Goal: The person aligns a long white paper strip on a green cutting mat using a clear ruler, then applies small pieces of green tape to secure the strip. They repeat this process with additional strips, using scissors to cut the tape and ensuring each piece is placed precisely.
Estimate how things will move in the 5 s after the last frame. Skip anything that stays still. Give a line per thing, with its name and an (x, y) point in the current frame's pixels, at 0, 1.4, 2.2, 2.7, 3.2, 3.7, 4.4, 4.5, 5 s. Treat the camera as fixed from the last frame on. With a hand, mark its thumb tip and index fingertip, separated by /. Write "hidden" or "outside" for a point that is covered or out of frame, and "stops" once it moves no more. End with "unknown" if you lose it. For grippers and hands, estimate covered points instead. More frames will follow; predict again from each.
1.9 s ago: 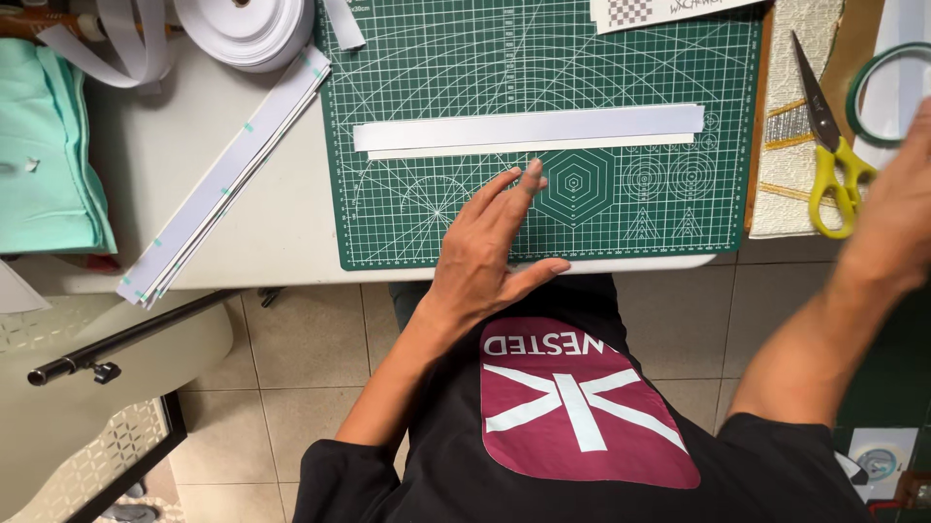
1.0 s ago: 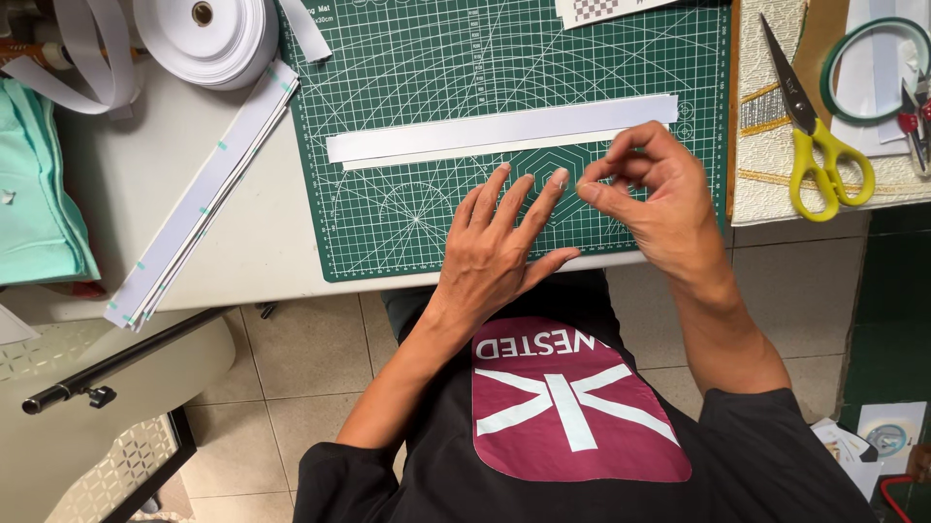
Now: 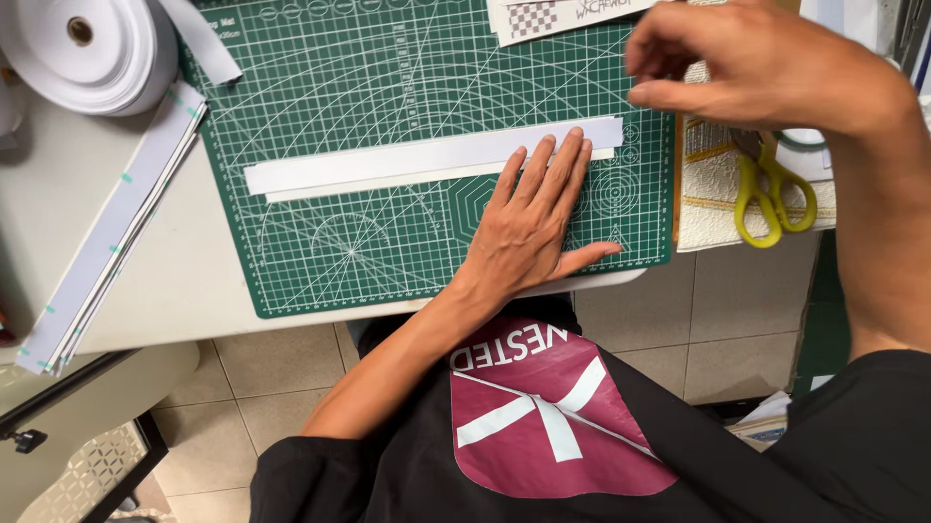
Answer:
left hand: (619, 251)/(580, 144) (634, 258)/(593, 141) (644, 248)/(593, 132) (646, 246)/(596, 131) stops
right hand: (645, 96)/(643, 60) (602, 113)/(591, 91) (599, 106)/(592, 88) (618, 121)/(622, 89) (615, 118)/(623, 89) (612, 119)/(621, 88) (615, 120)/(621, 90) stops

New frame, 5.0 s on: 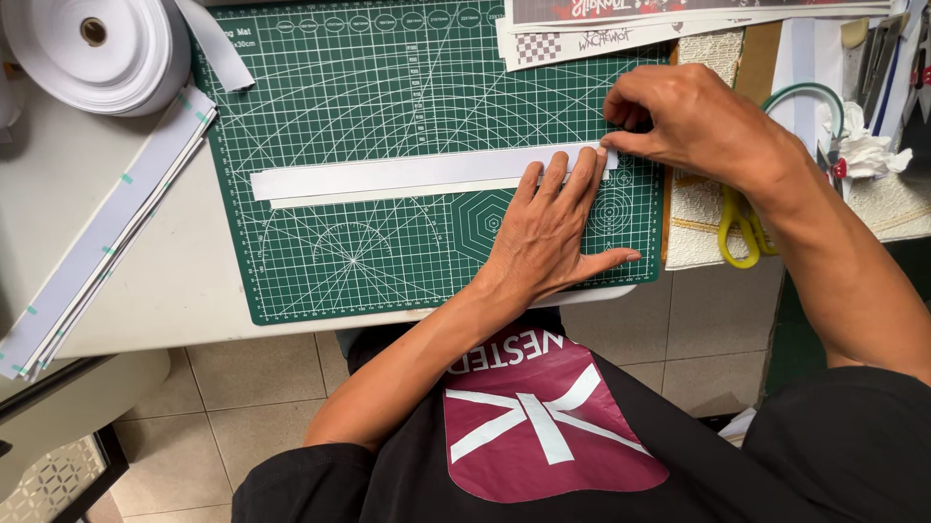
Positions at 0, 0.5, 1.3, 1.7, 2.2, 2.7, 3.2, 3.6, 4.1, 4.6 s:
small piece of green tape: hidden hidden hidden hidden hidden (404, 178) (411, 194) (433, 220) (420, 236) hidden
left hand: (640, 261)/(594, 149) (642, 259)/(593, 151) (643, 257)/(591, 149) (640, 259)/(589, 150) (558, 250)/(544, 174) (426, 236)/(401, 178) (436, 247)/(401, 202) (399, 228)/(374, 202) (406, 240)/(405, 236) (301, 229)/(309, 197)
right hand: (611, 142)/(615, 112) (608, 138)/(611, 111) (628, 137)/(621, 116) (633, 174)/(614, 145) (626, 174)/(613, 146) (616, 160)/(608, 143) (438, 223)/(449, 193) (436, 223)/(456, 198) (424, 233)/(440, 205) (334, 151)/(320, 141)

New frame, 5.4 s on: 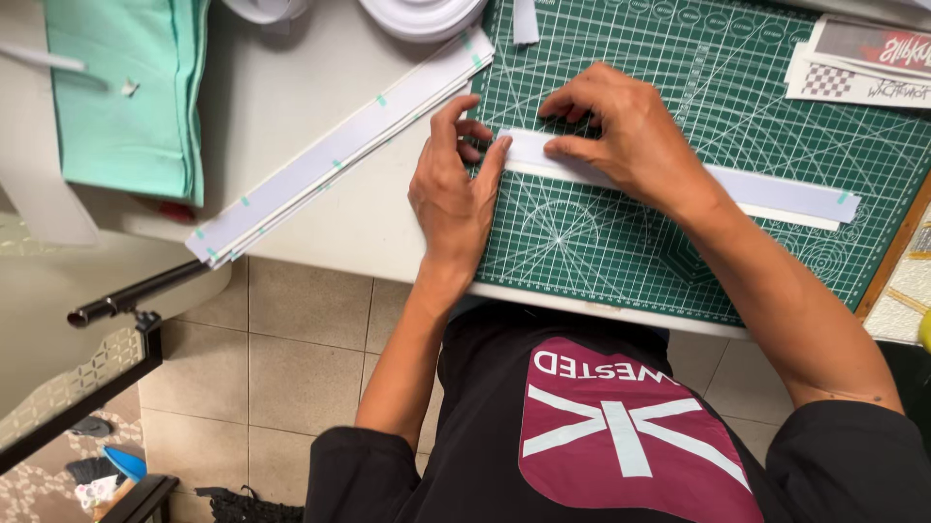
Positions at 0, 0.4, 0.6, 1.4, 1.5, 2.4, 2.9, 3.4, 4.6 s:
left hand: (508, 136)/(474, 96) (504, 145)/(477, 106) (503, 145)/(477, 108) (510, 149)/(479, 114) (510, 149)/(480, 114) (508, 151)/(480, 114) (511, 148)/(481, 112) (501, 152)/(475, 117) (506, 216)/(512, 177)
right hand: (546, 149)/(546, 113) (543, 157)/(544, 121) (544, 156)/(545, 122) (544, 159)/(543, 125) (544, 159)/(543, 126) (544, 160)/(545, 127) (530, 158)/(527, 137) (524, 141)/(527, 120) (520, 139)/(525, 118)

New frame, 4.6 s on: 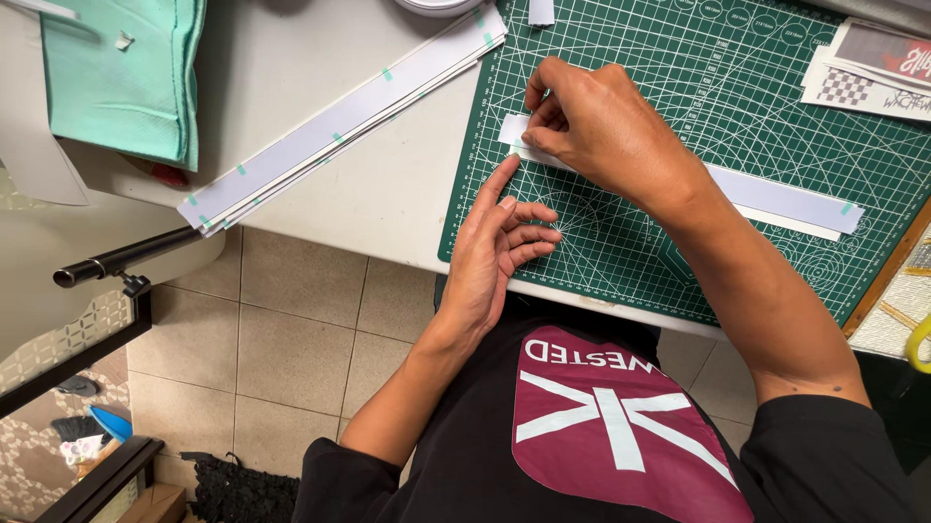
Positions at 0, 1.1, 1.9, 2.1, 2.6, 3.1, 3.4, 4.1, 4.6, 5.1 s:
left hand: (508, 202)/(517, 162) (497, 202)/(518, 164) (514, 124)/(512, 117) (517, 129)/(514, 118) (520, 130)/(515, 122) (519, 130)/(514, 122) (520, 129)/(516, 123) (505, 121)/(501, 119) (490, 120)/(486, 114) (583, 193)/(580, 160)
right hand: (528, 123)/(535, 102) (520, 130)/(531, 102) (527, 128)/(529, 89) (527, 128)/(528, 86) (526, 130)/(529, 87) (525, 132)/(527, 87) (525, 128)/(524, 85) (595, 234)/(596, 219) (689, 277)/(699, 271) (718, 265)/(737, 255)

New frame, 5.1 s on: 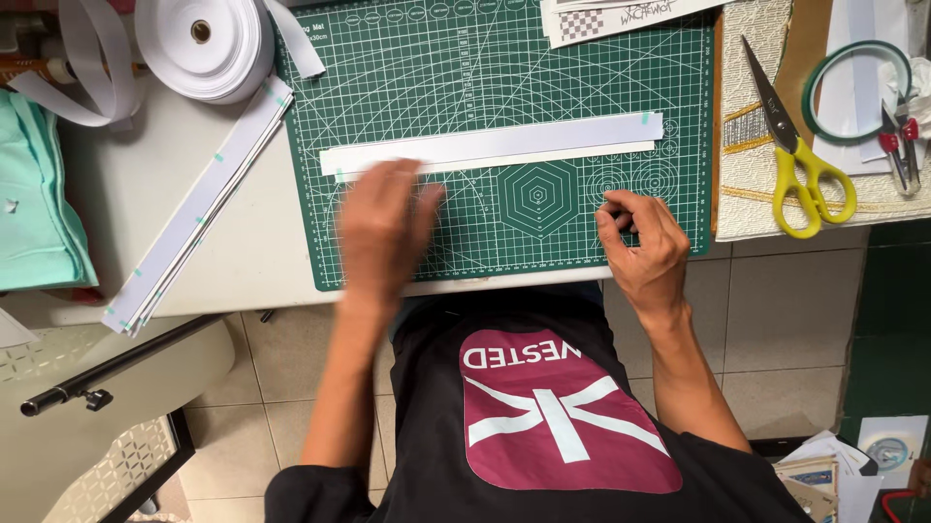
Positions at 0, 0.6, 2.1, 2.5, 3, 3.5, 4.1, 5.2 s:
green tape roll: (857, 90) (857, 90) (857, 90) (857, 90) (852, 96) (724, 110) (552, 167) (550, 205)
left hand: (437, 191)/(418, 164) (589, 246)/(551, 154) (581, 231)/(558, 143) (573, 220)/(544, 152) (564, 206)/(543, 148) (579, 193)/(568, 126) (597, 232)/(544, 88) (582, 256)/(565, 152)
right hand: (598, 210)/(610, 194) (632, 166)/(655, 126) (628, 167)/(650, 137) (628, 167)/(658, 125) (807, 146)/(826, 126) (710, 179)/(728, 165) (606, 204)/(600, 179) (577, 175)/(589, 165)

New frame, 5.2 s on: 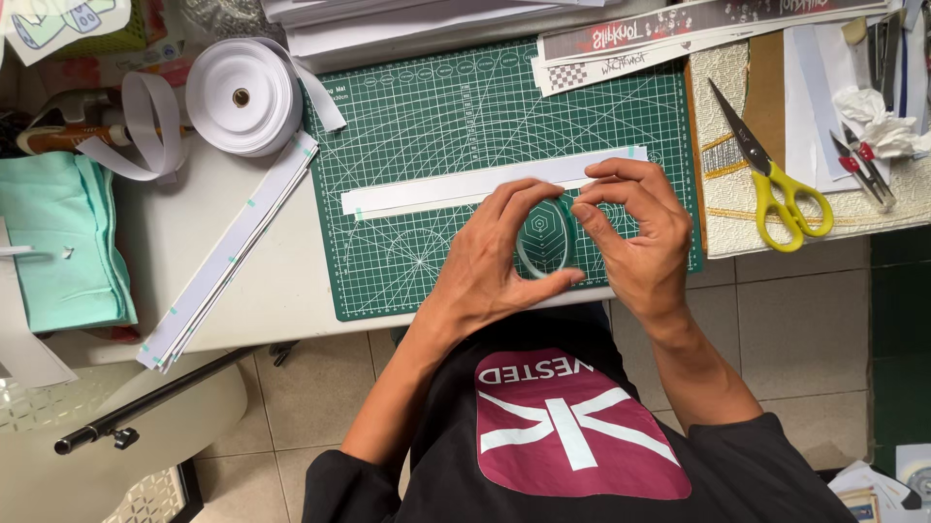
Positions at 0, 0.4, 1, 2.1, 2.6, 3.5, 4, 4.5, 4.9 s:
yellow-handled scissors: (768, 171) (768, 171) (768, 171) (770, 177) (755, 234) (640, 264) (640, 262) (616, 194) (565, 188)
green tape roll: (545, 235) (556, 251) (547, 278) (509, 289) (485, 282) (498, 305) (498, 307) (515, 284) (522, 289)
left hand: (579, 282)/(557, 189) (577, 307)/(564, 209) (572, 305)/(561, 201) (521, 316)/(523, 215) (507, 303)/(504, 195) (523, 329)/(532, 219) (522, 332)/(533, 223) (538, 325)/(529, 211) (547, 326)/(531, 215)
right hand: (570, 209)/(579, 200) (566, 207)/(576, 198) (558, 211)/(565, 200) (776, 225)/(799, 184) (747, 280)/(725, 217) (674, 316)/(634, 260) (670, 309)/(636, 259) (597, 259)/(597, 203) (548, 248)/(552, 196)

